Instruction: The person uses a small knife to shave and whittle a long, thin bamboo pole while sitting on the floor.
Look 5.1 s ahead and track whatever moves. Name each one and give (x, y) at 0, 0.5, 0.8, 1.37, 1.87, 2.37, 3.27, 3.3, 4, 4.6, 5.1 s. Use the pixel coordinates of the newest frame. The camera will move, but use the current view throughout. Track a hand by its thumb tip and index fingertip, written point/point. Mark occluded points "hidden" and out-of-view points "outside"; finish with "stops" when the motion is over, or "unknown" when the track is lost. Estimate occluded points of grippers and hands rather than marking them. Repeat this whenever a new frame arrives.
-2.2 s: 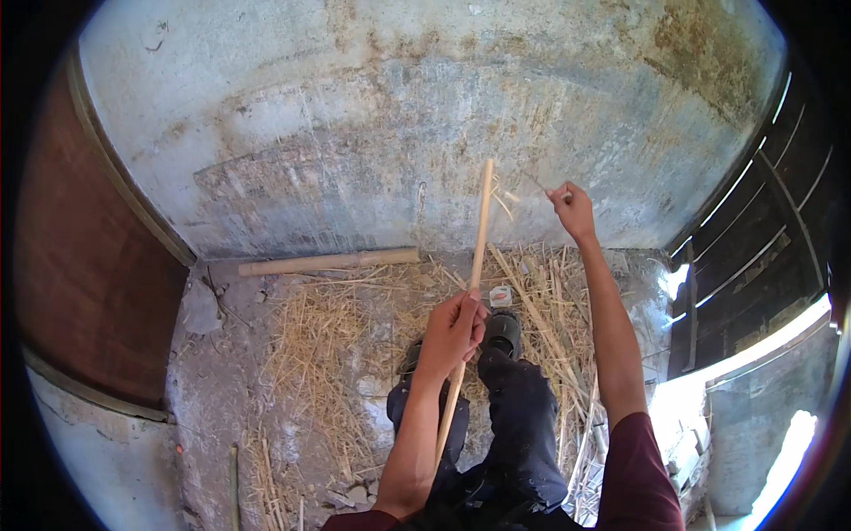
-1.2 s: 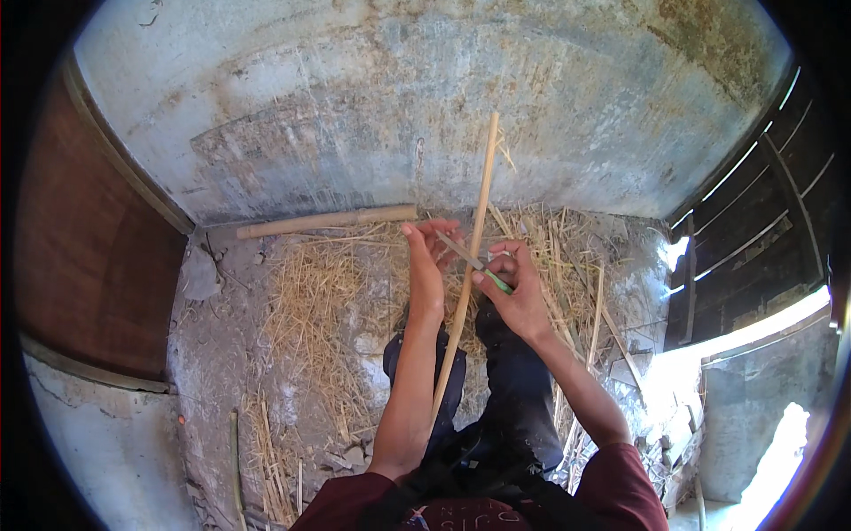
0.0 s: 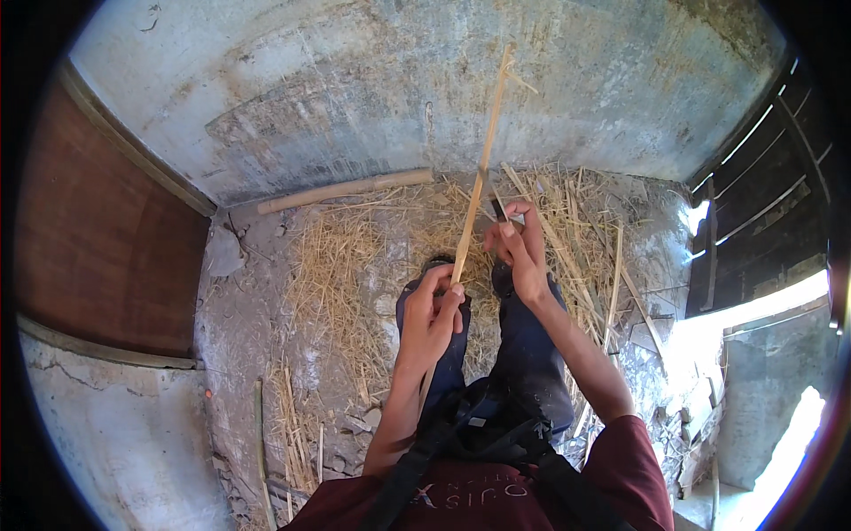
long thin bamboo strip: (464, 242) (480, 234) (477, 232) (473, 235) (464, 231) (462, 237) (462, 238) (463, 238) (473, 231) (455, 233) (462, 234)
small knife with green handle: (501, 216) (467, 262) (464, 263) (466, 264) (461, 269) (455, 277) (453, 278) (453, 278) (462, 267) (495, 245) (454, 280)
left hand: (458, 287)/(461, 274) (468, 278)/(477, 282) (460, 277)/(474, 281) (467, 282)/(465, 271) (460, 285)/(464, 285) stops
right hand: (495, 231)/(503, 216) (474, 277)/(484, 267) (469, 277)/(480, 267) (471, 278)/(481, 271) (469, 283)/(478, 275) (465, 292)/(474, 283) (464, 290)/(476, 285) (465, 289)/(476, 285) (472, 281)/(481, 276) (490, 260)/(503, 255) (468, 291)/(473, 279)

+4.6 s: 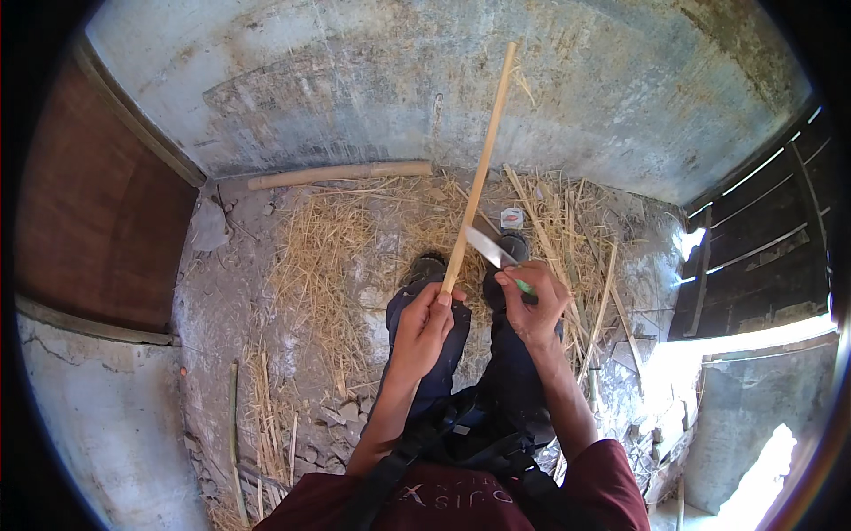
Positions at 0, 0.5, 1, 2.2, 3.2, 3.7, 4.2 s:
small knife with green handle: (503, 260) (455, 291) (459, 284) (466, 277) (496, 251) (503, 245) (480, 262)
left hand: (449, 294)/(461, 299) (462, 302)/(464, 299) (458, 299)/(461, 299) (460, 298)/(460, 299) (462, 299)/(465, 296) (464, 299)/(465, 295) (469, 304)/(468, 295)
right hand: (496, 275)/(511, 272) (468, 304)/(475, 292) (468, 297)/(470, 274) (482, 300)/(465, 283) (499, 270)/(500, 250) (507, 264)/(518, 243) (484, 276)/(495, 259)

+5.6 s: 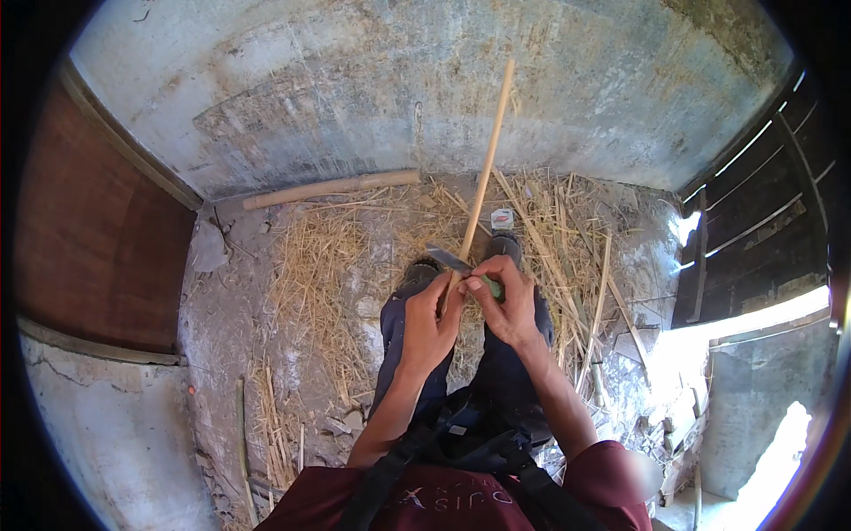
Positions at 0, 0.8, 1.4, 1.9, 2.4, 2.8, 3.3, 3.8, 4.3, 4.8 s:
small knife with green handle: (465, 269) (458, 267) (495, 225) (505, 138) (496, 135) (500, 143) (494, 166) (480, 235) (456, 272) (456, 278)
left hand: (461, 286)/(463, 282) (448, 279)/(463, 286) (458, 293)/(461, 279) (460, 297)/(451, 278) (456, 298)/(455, 285) (457, 298)/(453, 285) (459, 298)/(455, 284) (451, 295)/(451, 287) (449, 294)/(452, 285) (449, 296)/(447, 291)
right hand: (473, 279)/(480, 270) (465, 279)/(476, 267) (511, 232)/(508, 232) (517, 131)/(518, 139) (504, 138)/(509, 141) (505, 145)/(509, 146) (501, 171)/(505, 172) (484, 245)/(483, 230) (467, 287)/(470, 275) (465, 289)/(477, 282)

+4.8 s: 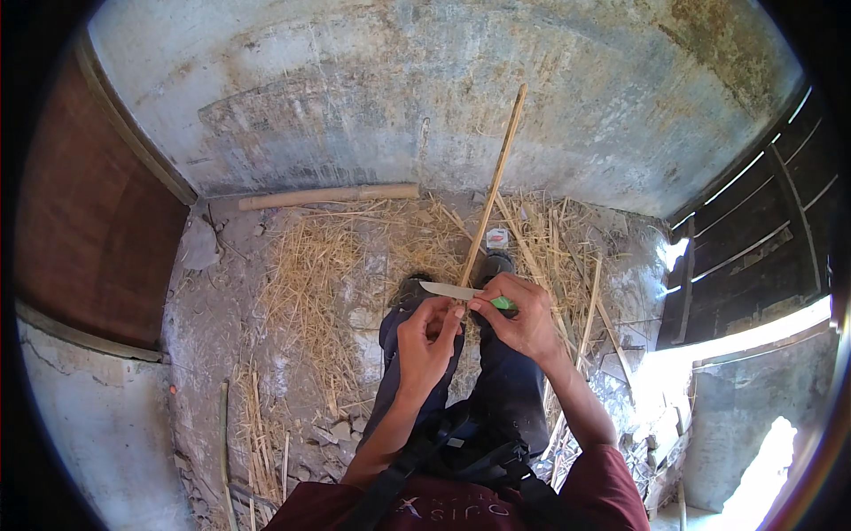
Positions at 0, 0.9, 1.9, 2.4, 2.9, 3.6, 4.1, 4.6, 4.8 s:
long thin bamboo strip: (469, 264) (472, 269) (468, 262) (458, 259) (450, 254) (449, 259) (447, 258) (440, 251) (444, 257)
small knife with green handle: (468, 293) (487, 245) (488, 216) (491, 154) (488, 122) (495, 96) (489, 96) (572, 136) (555, 153)
left hand: (459, 310)/(455, 305) (464, 313)/(459, 312) (452, 311)/(451, 310) (447, 309)/(446, 310) (443, 305)/(445, 308) (440, 304)/(445, 307) (437, 304)/(445, 307) (428, 306)/(441, 310) (427, 305)/(446, 314)
right hand: (476, 304)/(488, 298) (488, 251)/(497, 250) (487, 225)/(499, 226) (495, 158)/(507, 162) (485, 124)/(499, 128) (485, 102)/(502, 106) (498, 103)/(501, 95) (562, 130)/(568, 135) (543, 151)/(548, 156)

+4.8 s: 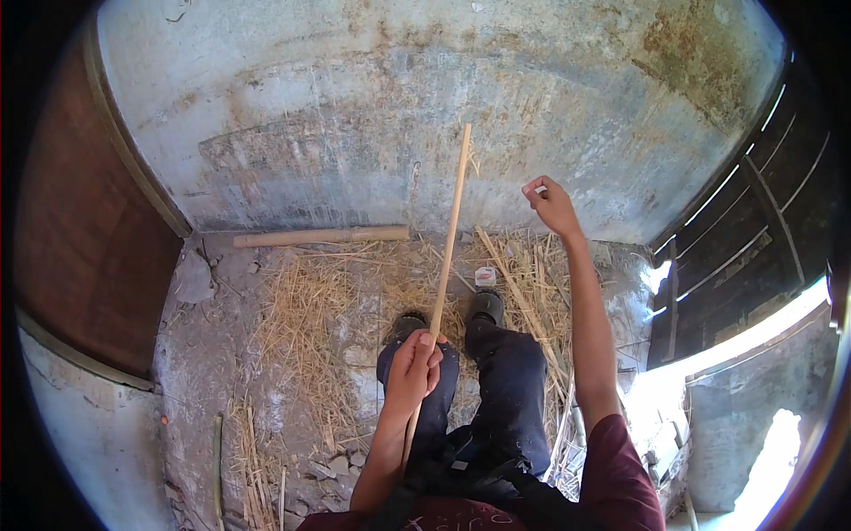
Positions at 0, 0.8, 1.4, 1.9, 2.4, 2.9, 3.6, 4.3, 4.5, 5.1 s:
long thin bamboo strip: (440, 292) (444, 298) (450, 302) (445, 300) (445, 301) (441, 293) (429, 294) (428, 299) (439, 303) (454, 304)
small knife with green handle: (537, 192) (446, 322) (452, 315) (450, 301) (475, 243) (468, 200) (454, 176) (499, 236) (444, 312) (448, 339)
left hand: (426, 335)/(444, 343) (436, 334)/(454, 339) (448, 337)/(448, 339) (443, 335)/(440, 342) (444, 338)/(440, 347) (439, 338)/(437, 348) (431, 340)/(432, 346) (423, 335)/(435, 353) (427, 339)/(440, 357) (449, 348)/(465, 354)
right hand: (526, 191)/(531, 195) (457, 332)/(469, 322) (462, 324)/(469, 322) (458, 308)/(470, 306) (482, 243)/(491, 246) (473, 201)/(490, 205) (462, 168)/(480, 171) (493, 227)/(499, 223) (456, 319)/(462, 306) (458, 349)/(469, 344)

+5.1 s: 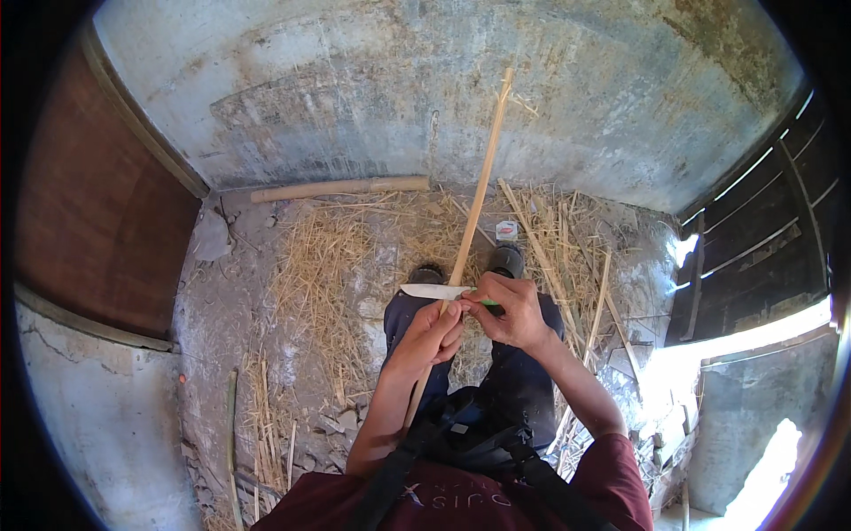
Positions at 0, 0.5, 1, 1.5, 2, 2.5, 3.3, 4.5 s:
small knife with green handle: (455, 293) (492, 242) (465, 269) (486, 206) (518, 169) (462, 294) (462, 284) (483, 244)
left hand: (454, 303)/(473, 310) (462, 312)/(447, 321) (467, 316)/(443, 322) (467, 318)/(440, 325) (459, 309)/(446, 326) (461, 308)/(468, 313) (452, 302)/(459, 320) (443, 301)/(447, 324)
right hand: (464, 305)/(476, 300) (487, 257)/(496, 257) (473, 280)/(486, 276) (495, 208)/(504, 210) (521, 174)/(529, 184) (471, 306)/(484, 300) (466, 294)/(480, 291) (485, 248)/(500, 251)

